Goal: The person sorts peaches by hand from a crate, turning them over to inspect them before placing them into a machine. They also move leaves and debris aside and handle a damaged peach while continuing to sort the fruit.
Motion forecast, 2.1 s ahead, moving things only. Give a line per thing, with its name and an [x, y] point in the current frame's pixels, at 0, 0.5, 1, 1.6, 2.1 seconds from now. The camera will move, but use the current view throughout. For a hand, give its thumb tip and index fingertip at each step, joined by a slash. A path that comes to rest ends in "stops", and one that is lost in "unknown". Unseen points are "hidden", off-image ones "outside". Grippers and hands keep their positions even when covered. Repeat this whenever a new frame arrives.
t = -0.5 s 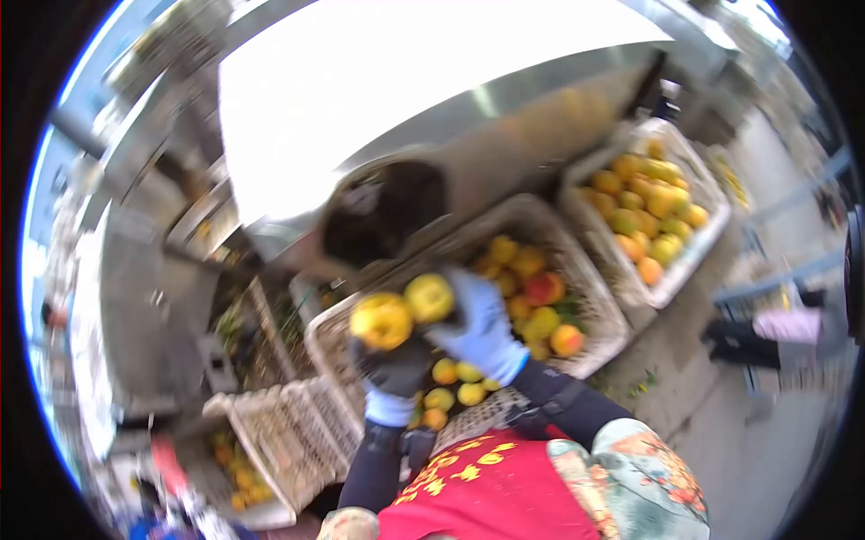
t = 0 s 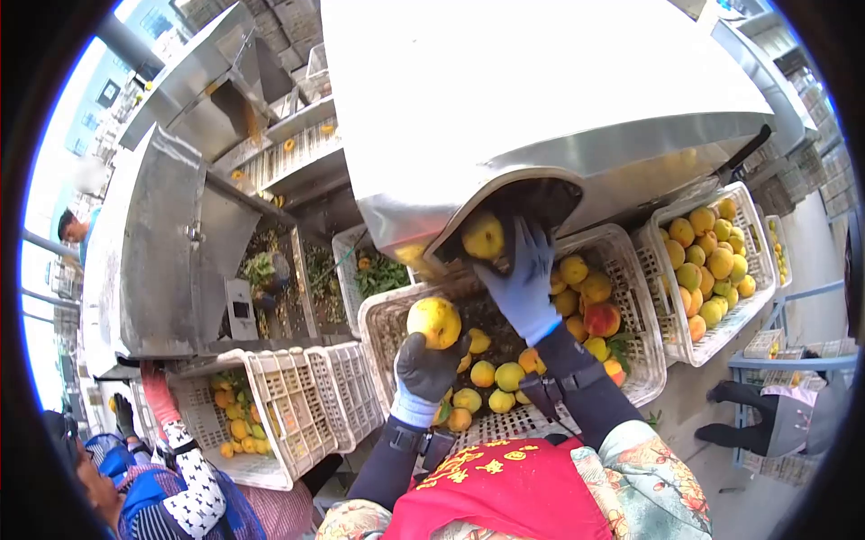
large golden yellow peach: [434, 323] [453, 313] [482, 266] hidden hidden
yellow blushed peach with leaves: [482, 374] [482, 374] [482, 374] [480, 366] [475, 343]
orange creased peach: [531, 360] [531, 360] [531, 360] [533, 362] [513, 336]
left hand: [415, 337]/[432, 307] [413, 318]/[459, 296] [460, 323]/[464, 306] [511, 390]/[520, 356] [441, 335]/[477, 320]
right hand: [474, 260]/[509, 211] [449, 349]/[468, 281] [473, 292]/[504, 228] [534, 375]/[528, 343] [518, 364]/[519, 308]

